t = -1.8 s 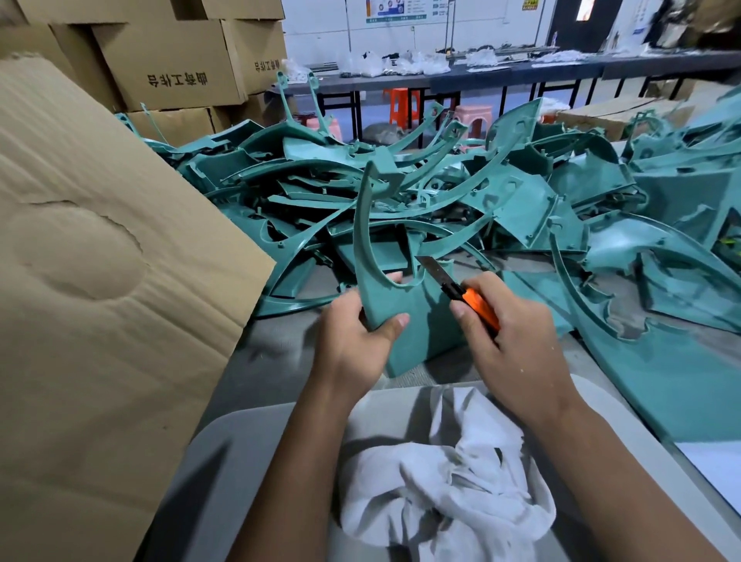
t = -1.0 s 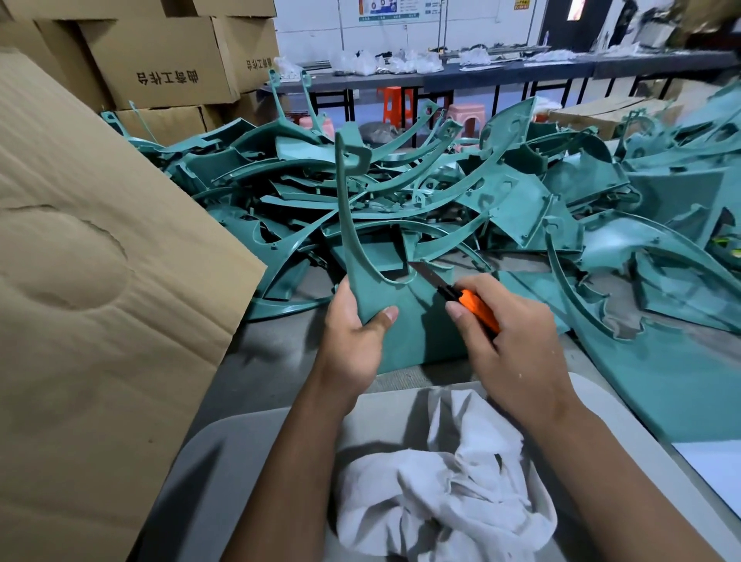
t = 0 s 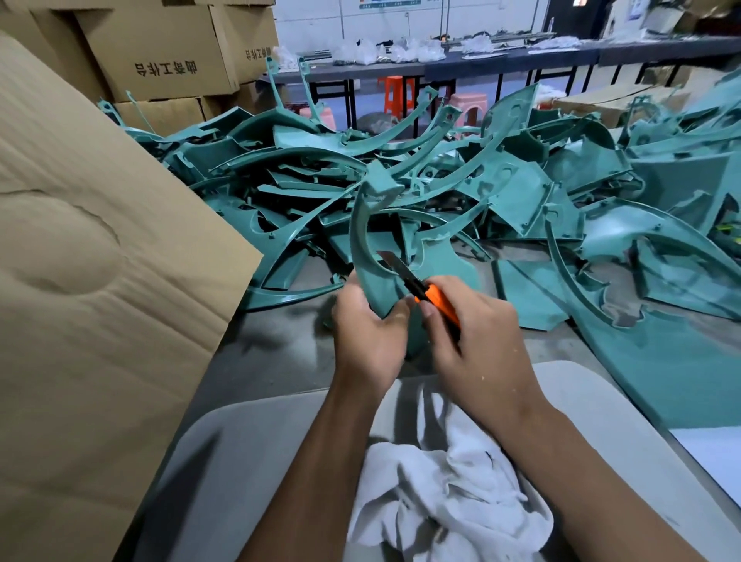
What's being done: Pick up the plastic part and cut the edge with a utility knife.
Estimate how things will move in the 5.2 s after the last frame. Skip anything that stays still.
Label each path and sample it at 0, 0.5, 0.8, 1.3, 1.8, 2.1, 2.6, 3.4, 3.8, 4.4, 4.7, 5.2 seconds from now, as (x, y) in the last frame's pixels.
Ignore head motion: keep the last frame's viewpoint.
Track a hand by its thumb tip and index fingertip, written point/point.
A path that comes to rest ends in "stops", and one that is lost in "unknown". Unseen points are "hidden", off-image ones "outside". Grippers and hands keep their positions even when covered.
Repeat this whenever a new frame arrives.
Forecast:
teal plastic panel with curved arm: (396, 287) (400, 289) (407, 294) (400, 294) (386, 290) (393, 287) (394, 287) (385, 298) (362, 384) (368, 398) (374, 406) (378, 399)
orange utility knife: (440, 301) (442, 300) (453, 299) (445, 308) (435, 307) (447, 301) (440, 309) (525, 268) (475, 301) (490, 309) (514, 292) (454, 334)
left hand: (404, 298)/(401, 288) (419, 311)/(416, 327) (422, 315)/(428, 317) (420, 312)/(429, 333) (414, 310)/(418, 348) (412, 305)/(421, 340) (410, 308)/(413, 331) (343, 282)/(342, 256) (369, 312)/(389, 302) (382, 337)/(393, 329) (389, 343)/(398, 333) (383, 332)/(374, 335)
right hand: (427, 301)/(425, 298) (428, 298)/(428, 296) (432, 297)/(450, 303) (427, 305)/(446, 316) (420, 299)/(433, 322) (429, 292)/(441, 312) (434, 302)/(434, 324) (527, 249)/(513, 284) (446, 297)/(455, 303) (464, 301)/(490, 319) (497, 284)/(504, 295) (433, 333)/(445, 332)

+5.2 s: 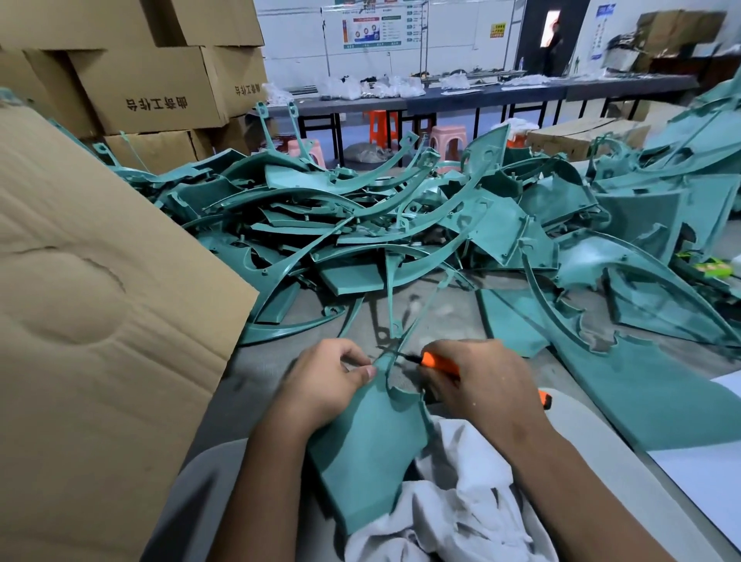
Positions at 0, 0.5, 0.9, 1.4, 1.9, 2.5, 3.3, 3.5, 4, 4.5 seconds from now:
teal plastic panel with curved arm: (370, 431) (369, 429) (366, 438) (367, 403) (400, 331) (362, 283) (381, 287) (376, 295) (331, 291) (329, 289)
orange utility knife: (442, 365) (516, 307) (491, 310) (500, 302) (531, 330) (441, 336) (483, 319) (507, 310) (552, 308) (519, 306)
left hand: (374, 364)/(365, 367) (370, 363)/(360, 370) (375, 370)/(366, 379) (393, 358)/(403, 371) (334, 283)/(405, 315) (340, 295)/(348, 282) (364, 306)/(372, 293) (354, 306)/(366, 287) (309, 305)/(320, 290) (306, 301)/(309, 284)
right hand: (422, 364)/(433, 362) (504, 306)/(496, 300) (489, 312)/(483, 284) (479, 298)/(471, 291) (512, 281)/(515, 300) (424, 333)/(429, 343) (458, 308)/(481, 344) (487, 294)/(500, 341) (548, 287)/(534, 301) (514, 293)/(504, 313)

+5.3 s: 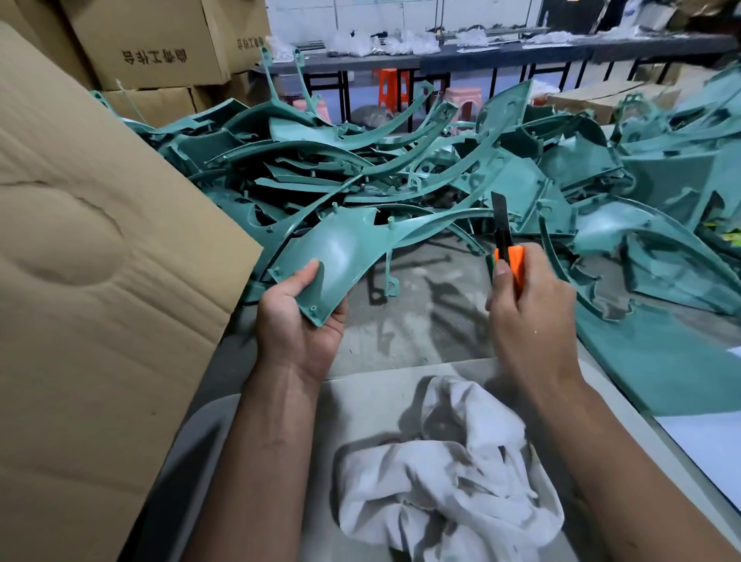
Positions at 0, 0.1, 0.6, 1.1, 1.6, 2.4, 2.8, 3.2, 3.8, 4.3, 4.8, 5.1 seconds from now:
teal plastic panel with curved arm: (342, 249) (342, 250) (354, 251) (348, 253) (352, 252) (384, 255) (370, 256) (412, 248) (435, 284) (391, 227) (387, 223) (399, 211)
orange utility knife: (511, 262) (513, 263) (453, 285) (445, 300) (451, 291) (482, 277) (420, 338) (502, 287) (518, 285) (452, 324) (455, 326) (553, 270)
left hand: (322, 263)/(327, 250) (323, 264)/(329, 251) (335, 263)/(339, 249) (331, 264)/(333, 250) (335, 266)/(339, 257) (365, 269)/(370, 257) (353, 270)/(359, 263) (392, 264)/(389, 240) (415, 300)/(419, 278) (362, 254)/(372, 227) (358, 248)/(373, 225) (365, 243)/(379, 217)
right hand: (502, 260)/(498, 281) (504, 261)/(503, 284) (442, 286)/(450, 302) (435, 300)/(440, 310) (440, 292)/(444, 307) (473, 276)/(472, 283) (402, 336)/(405, 346) (457, 278)/(481, 298) (481, 269)/(515, 307) (420, 317)/(459, 350) (423, 319)/(453, 351) (527, 250)/(524, 303)

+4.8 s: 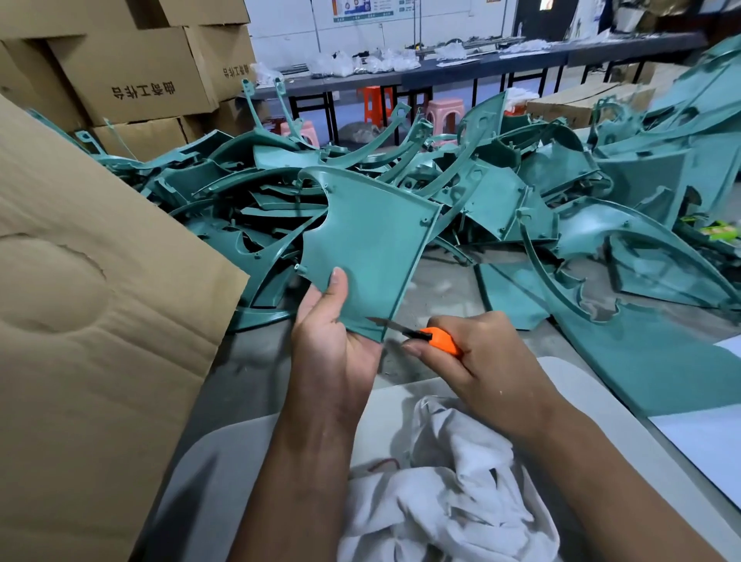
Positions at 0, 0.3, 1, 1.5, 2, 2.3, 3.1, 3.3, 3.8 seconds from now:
teal plastic panel with curved arm: (368, 243) (378, 232) (386, 252) (396, 252) (376, 251) (339, 251) (370, 254) (378, 255) (377, 257)
orange utility knife: (441, 341) (533, 279) (441, 334) (461, 317) (491, 301) (465, 313) (498, 289) (439, 327) (454, 319)
left hand: (341, 270)/(355, 246) (346, 266)/(359, 239) (354, 278)/(370, 260) (357, 275)/(372, 254) (341, 276)/(344, 240) (318, 278)/(316, 250) (343, 277)/(347, 253) (348, 274)/(353, 255) (346, 280)/(355, 267)
right hand: (408, 337)/(442, 365) (506, 261)/(508, 313) (405, 329)/(433, 346) (430, 302)/(451, 329) (463, 295)/(497, 322) (436, 312)/(462, 324) (474, 277)/(482, 310) (414, 318)/(430, 332) (432, 309)/(441, 324)

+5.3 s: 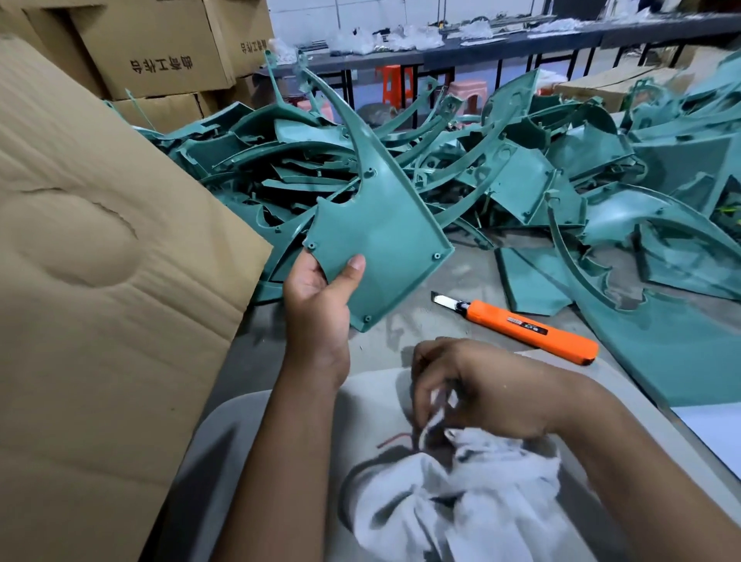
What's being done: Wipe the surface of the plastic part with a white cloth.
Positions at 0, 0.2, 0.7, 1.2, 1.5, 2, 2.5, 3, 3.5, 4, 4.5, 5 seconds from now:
teal plastic panel with curved arm: (376, 232) (377, 237) (347, 233) (403, 225) (408, 228) (445, 236) (427, 251) (437, 269) (427, 270) (422, 279) (441, 296) (387, 254)
white cloth: (457, 492) (414, 447) (379, 404) (447, 309) (450, 292) (511, 272) (492, 262) (513, 267) (511, 264) (504, 268) (555, 260) (450, 294)
left hand: (359, 265)/(350, 233) (359, 267)/(352, 239) (336, 262)/(324, 238) (391, 267)/(376, 241) (402, 271)/(380, 245) (424, 265)/(416, 227) (397, 262)/(394, 240) (423, 291)/(428, 281) (410, 287)/(410, 274) (405, 286)/(404, 261) (422, 307)/(419, 276) (376, 260)/(368, 236)
right hand: (441, 421)/(420, 429) (429, 333)/(425, 332) (393, 411)/(382, 382) (446, 273)/(427, 267) (424, 289)/(429, 294) (507, 267)/(506, 280) (462, 271)/(460, 266) (489, 259)/(495, 292) (469, 275)/(471, 278) (467, 262)/(465, 273) (517, 241)/(513, 244) (475, 266)/(426, 270)

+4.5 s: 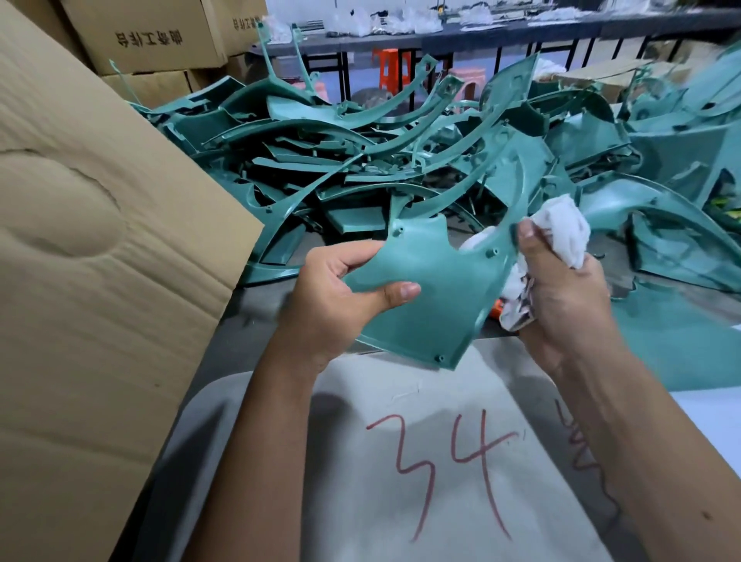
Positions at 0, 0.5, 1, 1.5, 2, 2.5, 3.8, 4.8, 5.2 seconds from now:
teal plastic panel with curved arm: (434, 278) (381, 233) (447, 313) (413, 282) (437, 238) (406, 284) (456, 243) (428, 245) (423, 221)
white cloth: (550, 243) (443, 275) (556, 236) (500, 255) (539, 248) (591, 244) (523, 253) (503, 245) (520, 234)
left hand: (415, 288)/(413, 257) (370, 239)/(362, 213) (428, 310)/(434, 276) (399, 284)/(398, 250) (455, 273)/(441, 238) (387, 321)/(397, 273) (430, 287)/(434, 278) (414, 276)/(413, 267) (421, 259)/(423, 247)
right hand: (513, 224)/(509, 227) (470, 246)/(420, 251) (563, 216)/(534, 240) (477, 241)/(460, 261) (522, 229)/(510, 228) (584, 219)/(561, 232) (514, 228)/(498, 239) (487, 235)/(477, 252) (507, 230)/(499, 262)

